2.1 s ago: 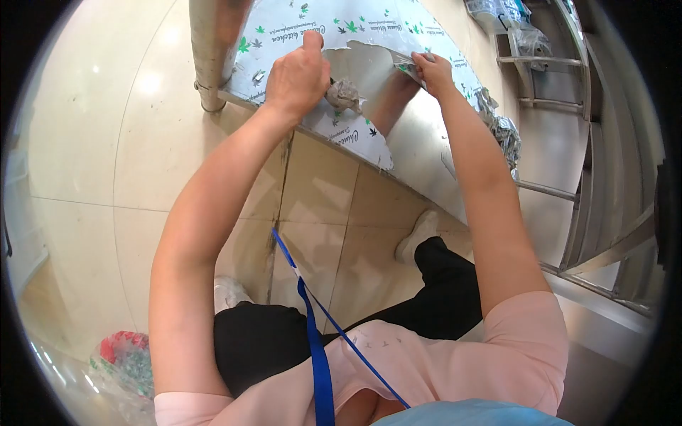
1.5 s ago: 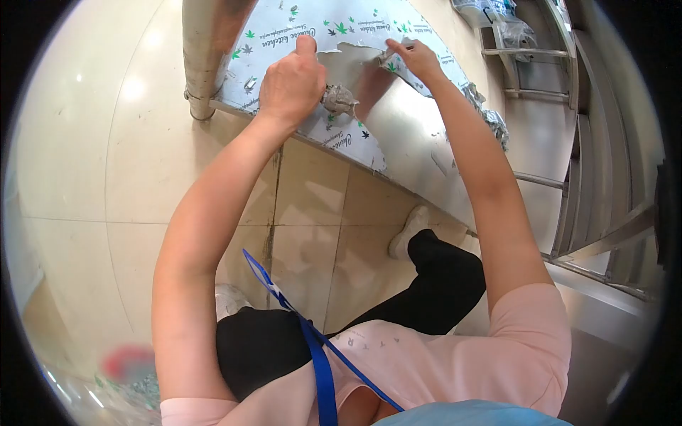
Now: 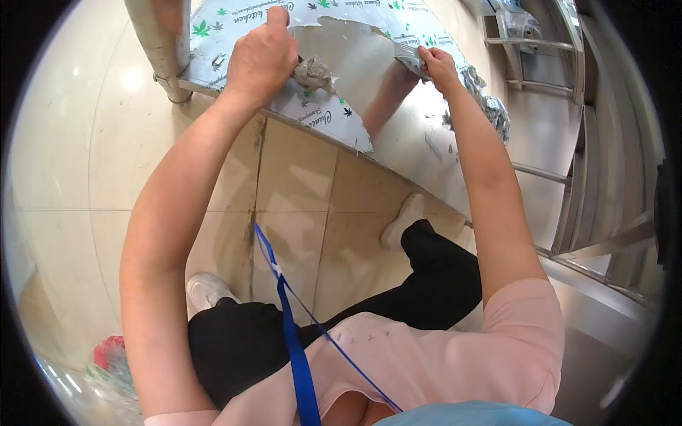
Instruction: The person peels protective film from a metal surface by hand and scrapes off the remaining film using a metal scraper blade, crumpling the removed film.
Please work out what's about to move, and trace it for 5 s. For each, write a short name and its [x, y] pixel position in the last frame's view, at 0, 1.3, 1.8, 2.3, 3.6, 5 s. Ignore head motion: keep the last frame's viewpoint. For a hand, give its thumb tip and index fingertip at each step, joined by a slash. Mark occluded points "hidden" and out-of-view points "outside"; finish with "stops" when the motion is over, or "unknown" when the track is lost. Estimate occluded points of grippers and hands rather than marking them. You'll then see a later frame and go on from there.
strip of printed protective film: [411, 60] [418, 67] [462, 75] [435, 65] hidden hidden
left hand: [287, 35]/[281, 23] [288, 30]/[281, 19] [287, 31]/[281, 20] [287, 31]/[282, 20] [308, 28]/[284, 24] [292, 42]/[276, 32]
right hand: [416, 47]/[416, 57] [412, 67]/[425, 72] [470, 77]/[470, 80] [438, 73]/[431, 70] [499, 97]/[499, 101] [300, 16]/[309, 31]

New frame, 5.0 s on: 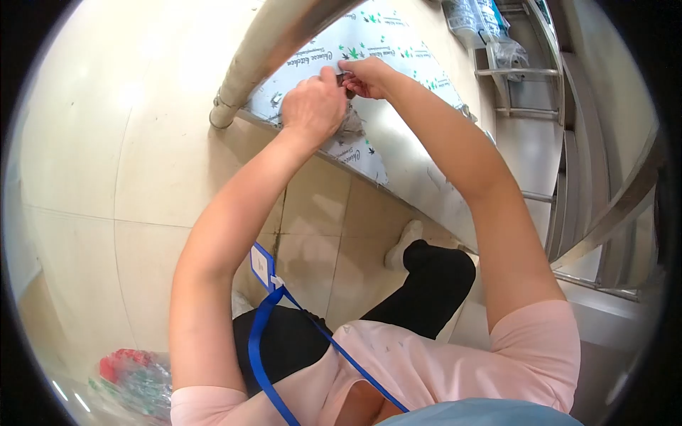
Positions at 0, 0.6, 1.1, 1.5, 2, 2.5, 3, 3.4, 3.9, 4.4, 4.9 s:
crumpled wad of protective film: [350, 125] [350, 125] [350, 125] [350, 125] [340, 122] [342, 121] [338, 145] [344, 139] [348, 132] [357, 158] [364, 129]
left hand: [338, 89]/[323, 78] [327, 107]/[327, 101] [321, 93]/[328, 83] [323, 90]/[333, 77] [317, 82]/[324, 71] [331, 96]/[337, 90] [321, 131]/[333, 128] [330, 109]/[342, 96] [334, 118]/[344, 114] [343, 155]/[353, 150] [342, 126]/[355, 114]
right hand: [336, 61]/[343, 76] [349, 64]/[350, 72] [335, 57]/[338, 63] [341, 57]/[353, 77] [336, 99]/[336, 93] [345, 107]/[345, 96] [351, 134]/[349, 132] [357, 128]/[354, 122] [351, 128]/[352, 122] [358, 156]/[358, 141] [370, 117]/[361, 99]

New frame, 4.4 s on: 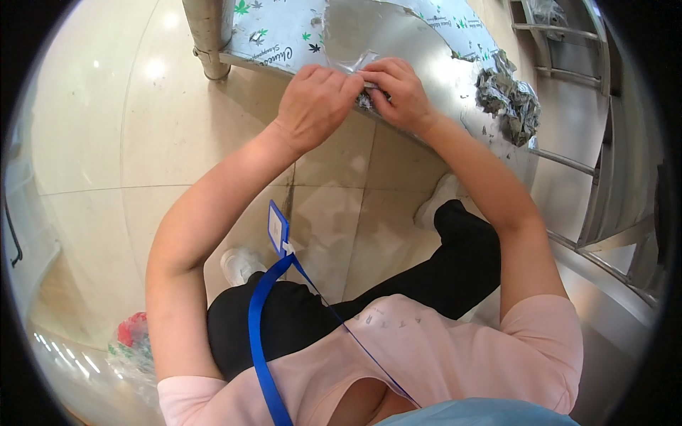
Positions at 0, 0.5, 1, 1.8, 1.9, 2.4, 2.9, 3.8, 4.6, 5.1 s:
crumpled wad of protective film: [364, 94] [371, 64] [365, 84] [368, 85] [362, 84] [345, 69] [371, 84] [416, 114] [434, 118] [423, 119]
left hand: [343, 89]/[354, 81] [341, 57]/[354, 42] [386, 157]/[399, 149] [342, 83]/[358, 71] [342, 81]/[355, 66] [341, 67]/[349, 56] [359, 80]/[366, 69] [364, 95]/[372, 77] [374, 96]/[382, 90] [376, 96]/[380, 87]
right hand: [366, 91]/[363, 74] [377, 47]/[364, 28] [375, 76]/[361, 69] [378, 84]/[362, 79] [375, 87]/[361, 78] [373, 76]/[359, 51] [371, 83]/[362, 68] [392, 89]/[380, 80] [413, 111]/[403, 89] [365, 63]/[370, 65]

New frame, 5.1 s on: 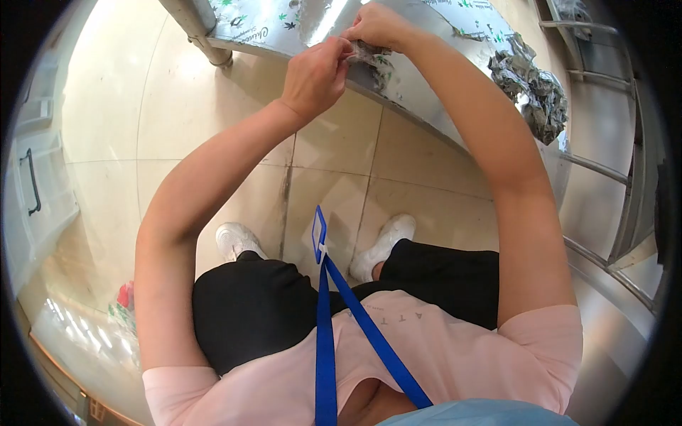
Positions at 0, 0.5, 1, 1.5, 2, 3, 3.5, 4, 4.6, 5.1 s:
crumpled wad of protective film: [370, 62] [374, 80] [377, 104] [389, 113] [388, 174] [511, 80] hidden hidden hidden hidden
left hand: [346, 60]/[347, 49] [351, 73]/[353, 67] [365, 94]/[372, 90] [363, 92]/[377, 67] [377, 137]/[389, 131] [385, 73]/[393, 63] [390, 71]/[397, 59] [391, 80]/[396, 61] [383, 81]/[390, 64] [383, 90]/[393, 78]
right hand: [345, 36]/[354, 39] [366, 44]/[375, 33] [383, 88]/[381, 84] [399, 108]/[401, 106] [403, 171]/[401, 167] [524, 64]/[526, 61] [395, 81]/[397, 76] [396, 80]/[393, 75] [392, 89]/[394, 87] [398, 101]/[397, 96]

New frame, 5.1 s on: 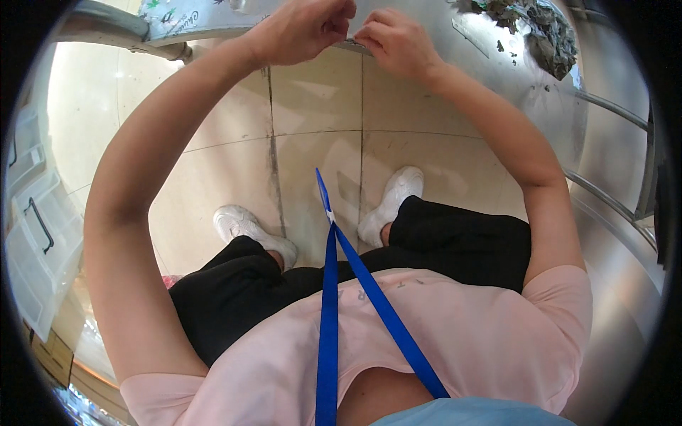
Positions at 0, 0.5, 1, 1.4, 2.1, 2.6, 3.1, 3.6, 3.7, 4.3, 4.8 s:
left hand: [337, 32]/[344, 14] [359, 41]/[361, 22] outside outside outside outside outside outside outside outside [393, 79]/[376, 73]
right hand: [361, 40]/[359, 35] [360, 42]/[354, 27] outside [370, 44]/[372, 39] [371, 43]/[375, 39] [368, 38]/[375, 37] [368, 40]/[372, 36] [366, 9]/[370, 8] [368, 30]/[367, 26] outside [431, 74]/[438, 52]

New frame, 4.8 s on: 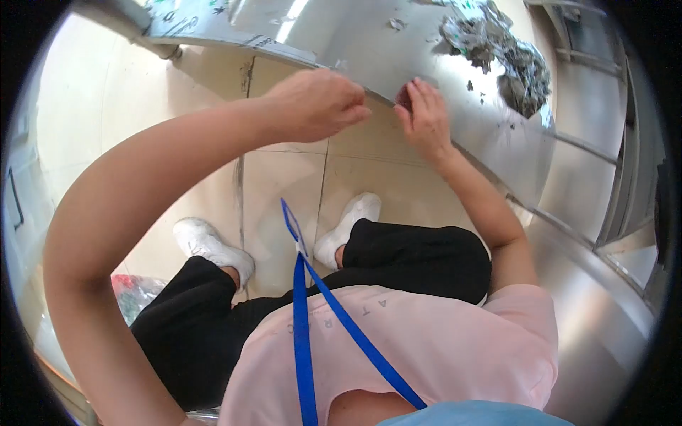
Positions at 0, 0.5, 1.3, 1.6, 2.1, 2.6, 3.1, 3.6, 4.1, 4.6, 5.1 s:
metal scraper blade: hidden [368, 83] [332, 79] [332, 78] [333, 79] [323, 79] [312, 79] [307, 71] [311, 72] [303, 75] [307, 76]
left hand: [360, 110]/[346, 103] [361, 70]/[361, 90] [318, 73]/[321, 85] [313, 74]/[319, 84] [321, 79]/[323, 82] [309, 72]/[324, 89] [301, 73]/[308, 86] [298, 66]/[304, 78] [303, 67]/[310, 80] [295, 69]/[300, 80] [298, 71]/[302, 83]
right hand: [398, 107]/[408, 88] [389, 103]/[394, 82] [365, 83]/[362, 74] [360, 77]/[361, 69] [360, 73]/[360, 66] [356, 77]/[348, 70] [345, 78]/[337, 73] [340, 75]/[334, 69] [346, 76]/[339, 70] [339, 77]/[332, 72] [338, 78]/[333, 74]

